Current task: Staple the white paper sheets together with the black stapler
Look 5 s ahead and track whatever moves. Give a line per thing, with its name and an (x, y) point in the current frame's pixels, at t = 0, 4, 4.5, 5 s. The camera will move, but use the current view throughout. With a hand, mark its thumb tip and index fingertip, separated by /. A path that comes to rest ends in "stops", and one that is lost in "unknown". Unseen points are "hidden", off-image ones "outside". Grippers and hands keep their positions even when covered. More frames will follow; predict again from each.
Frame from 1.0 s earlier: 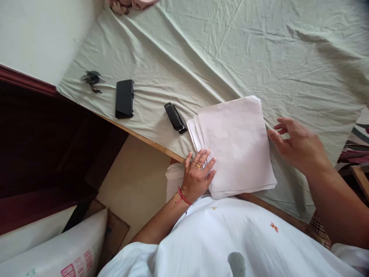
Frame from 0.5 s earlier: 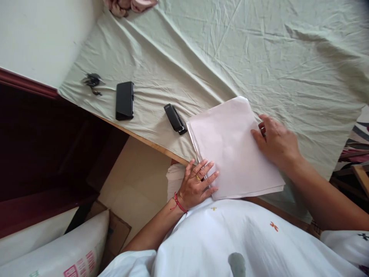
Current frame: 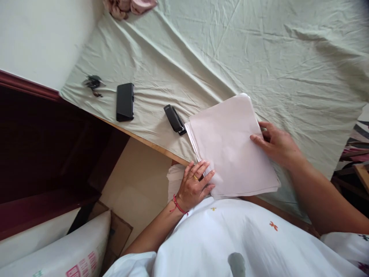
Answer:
stack of white paper sheets: (232, 148) hidden hidden (215, 129)

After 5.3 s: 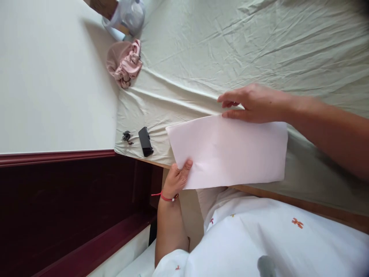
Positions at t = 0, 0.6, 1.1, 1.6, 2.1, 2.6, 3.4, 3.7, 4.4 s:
stack of white paper sheets: (229, 151) (242, 158) (240, 156) (233, 154) (234, 152) (236, 150) (236, 153) (236, 152) (240, 156)
left hand: (192, 159)/(192, 163) (188, 161)/(184, 160) (176, 141)/(179, 150) (179, 144)/(177, 146) (180, 151)/(181, 144) (180, 155)/(185, 145) (152, 140)/(140, 144) (149, 139)/(136, 140) (153, 150)/(142, 148)
right hand: (221, 115)/(216, 108) (217, 135)/(226, 135) (216, 130)/(223, 130) (215, 125)/(219, 126) (222, 124)/(226, 126) (218, 124)/(225, 126) (223, 125)/(228, 126) (221, 125)/(229, 126) (221, 129)/(229, 129)

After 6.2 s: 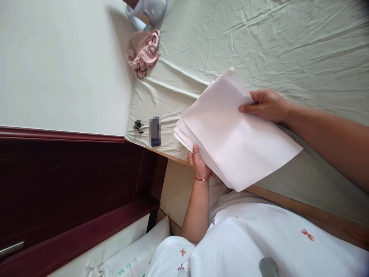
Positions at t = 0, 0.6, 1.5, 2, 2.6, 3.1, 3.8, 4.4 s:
left hand: (194, 144)/(197, 142) (193, 145)/(196, 144) (198, 144)/(199, 141) (199, 144)/(200, 141) (204, 144)/(202, 142) (206, 143)/(202, 141) (206, 144)/(202, 142) (207, 146)/(202, 143)
right hand: (233, 112)/(232, 108) (235, 105)/(252, 104) (237, 102)/(249, 102) (233, 106)/(243, 104) (236, 107)/(247, 105) (238, 108)/(247, 106) (240, 105)/(243, 102) (235, 110)/(235, 100)

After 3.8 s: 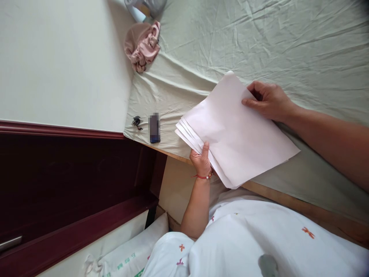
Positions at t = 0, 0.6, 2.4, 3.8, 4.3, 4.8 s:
stack of white paper sheets: (236, 132) (236, 134) (181, 93) (219, 129) (215, 136) (213, 133)
left hand: (207, 141)/(203, 139) (208, 144)/(203, 140) (173, 122)/(177, 116) unknown
right hand: (242, 103)/(245, 99) (238, 107)/(237, 98) unknown

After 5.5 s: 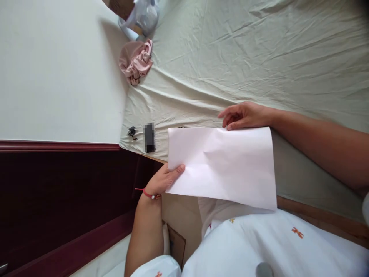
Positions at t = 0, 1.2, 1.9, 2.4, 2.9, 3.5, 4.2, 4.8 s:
stack of white paper sheets: (222, 165) (230, 161) (222, 163) (230, 167) (236, 162) (239, 159) (244, 159) (243, 156)
left hand: (185, 164)/(186, 168) (196, 157)/(196, 161) (191, 161)/(189, 167) (192, 160)/(192, 165) (176, 153)/(173, 146) (181, 140)/(179, 136) (195, 147)/(191, 151) (193, 145)/(193, 146)
right hand: (225, 130)/(216, 120) (234, 137)/(227, 137) (240, 138)/(220, 118) (224, 134)/(236, 136) (229, 129)/(240, 133) (233, 127)/(243, 130) (234, 126)/(244, 130) (235, 122)/(245, 126)

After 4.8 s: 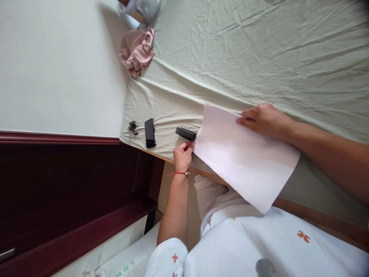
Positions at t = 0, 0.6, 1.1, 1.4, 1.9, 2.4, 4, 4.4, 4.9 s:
stack of white paper sheets: (246, 156) (246, 151) (246, 152) (245, 152) (244, 151) (246, 152) (232, 137) stops
left hand: (194, 142)/(194, 144) (189, 141)/(190, 143) (193, 138)/(192, 131) (192, 141)/(193, 135) stops
right hand: (239, 120)/(250, 125) (240, 116)/(247, 123) (239, 116)/(246, 123) (239, 116)/(246, 123) (240, 116)/(246, 123) (240, 117)/(247, 123) (242, 108)/(247, 117) stops

